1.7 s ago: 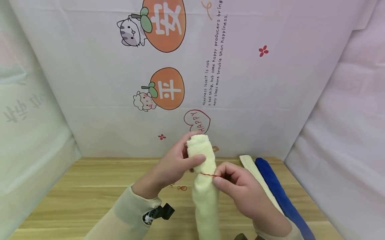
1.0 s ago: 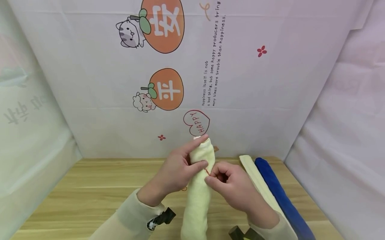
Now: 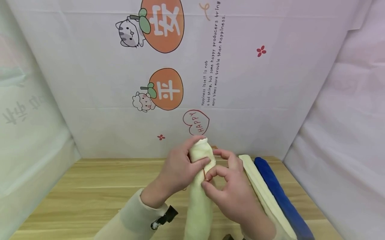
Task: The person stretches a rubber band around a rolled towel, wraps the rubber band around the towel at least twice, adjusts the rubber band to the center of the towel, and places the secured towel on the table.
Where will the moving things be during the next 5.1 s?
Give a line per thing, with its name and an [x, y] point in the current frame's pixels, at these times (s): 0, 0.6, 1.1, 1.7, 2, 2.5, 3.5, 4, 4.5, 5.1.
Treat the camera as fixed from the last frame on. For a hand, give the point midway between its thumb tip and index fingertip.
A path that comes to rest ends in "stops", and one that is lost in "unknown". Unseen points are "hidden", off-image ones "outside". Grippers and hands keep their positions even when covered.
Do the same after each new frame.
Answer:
pale yellow rolled towel: [200, 195] [200, 196] [192, 190] [193, 191] [196, 192] [197, 190] [193, 195] [193, 190] [194, 192] [198, 195]
red rubber band: [204, 174] [208, 176] [199, 172] [200, 174] [202, 172] [196, 176] [200, 178] [199, 178] [195, 186] [200, 184]
left hand: [211, 149] [215, 153] [201, 140] [199, 142] [206, 149] [200, 141] [212, 162] [203, 153] [203, 159] [207, 166]

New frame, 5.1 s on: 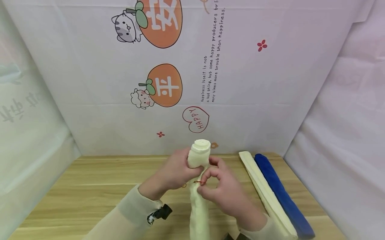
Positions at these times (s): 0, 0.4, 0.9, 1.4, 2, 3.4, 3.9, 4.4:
pale yellow rolled towel: [197, 193] [191, 189] [191, 187] [189, 189] [201, 187] [197, 183] [200, 185] [196, 183]
left hand: [207, 164] [199, 156] [199, 162] [201, 164] [204, 160] [203, 163] [203, 173] [204, 169]

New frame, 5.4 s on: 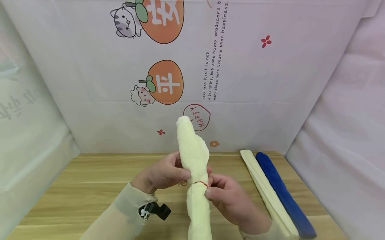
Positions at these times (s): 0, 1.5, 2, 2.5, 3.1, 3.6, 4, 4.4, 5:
pale yellow rolled towel: [199, 183] [201, 181] [197, 180] [196, 182] [201, 181] [198, 185] [196, 170] [188, 163] [190, 160]
red rubber band: [202, 183] [204, 182] [200, 180] [199, 183] [203, 179] [200, 187] [195, 164] [184, 157] [187, 158]
left hand: [204, 168] [203, 154] [201, 153] [209, 160] [198, 157] [204, 163] [191, 149] [174, 141] [154, 144]
right hand: [208, 192] [205, 192] [206, 191] [205, 196] [211, 190] [204, 194] [203, 181] [210, 190] [244, 170]

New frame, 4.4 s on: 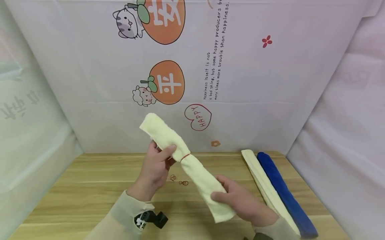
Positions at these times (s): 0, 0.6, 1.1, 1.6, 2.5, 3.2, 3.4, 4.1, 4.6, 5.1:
pale yellow rolled towel: [189, 162] [193, 159] [194, 162] [196, 163] [182, 151] [148, 153] [138, 154] [136, 156] stops
red rubber band: [185, 157] [190, 158] [194, 163] [195, 163] [181, 151] [148, 153] [138, 155] [136, 156] stops
left hand: [175, 140] [155, 144] [151, 156] [152, 161] [137, 148] [109, 156] [100, 158] [100, 157] [81, 161] [99, 158]
right hand: [211, 189] [245, 169] [249, 158] [253, 163] [235, 147] [196, 147] [186, 149] [180, 152] [190, 153] [209, 160]

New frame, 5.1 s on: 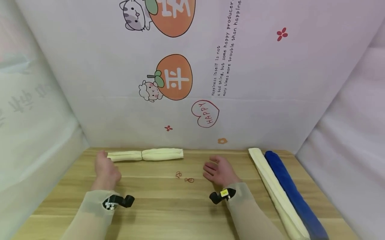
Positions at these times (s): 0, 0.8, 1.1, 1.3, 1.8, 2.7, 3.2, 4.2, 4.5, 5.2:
pale yellow rolled towel: [276, 191] [276, 191] [273, 189] [271, 190] [265, 192] [263, 192] [241, 187] [208, 186] [208, 186] [204, 187]
left hand: [105, 153] [169, 158] [174, 164] [177, 170] [183, 178] [190, 180] [207, 173] [212, 172] [210, 170] [207, 170]
right hand: [215, 158] [265, 176] [279, 185] [276, 186] [270, 189] [257, 171] [237, 161] [209, 172] [209, 176] [212, 176]

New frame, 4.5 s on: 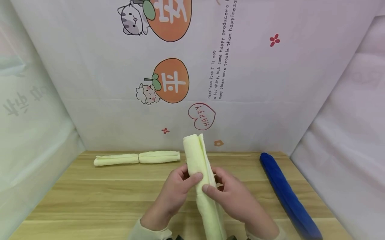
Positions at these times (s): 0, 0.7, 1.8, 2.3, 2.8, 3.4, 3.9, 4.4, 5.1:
pale yellow rolled towel: [205, 187] [201, 188] [201, 185] [206, 187] [209, 187] [208, 187] [209, 186] [219, 184] [219, 182]
left hand: [207, 171] [203, 171] [203, 169] [208, 175] [209, 174] [206, 169] [206, 168] [181, 159] [178, 171]
right hand: [206, 177] [209, 177] [207, 167] [211, 159] [216, 155] [209, 164] [212, 163] [222, 157] [222, 158]

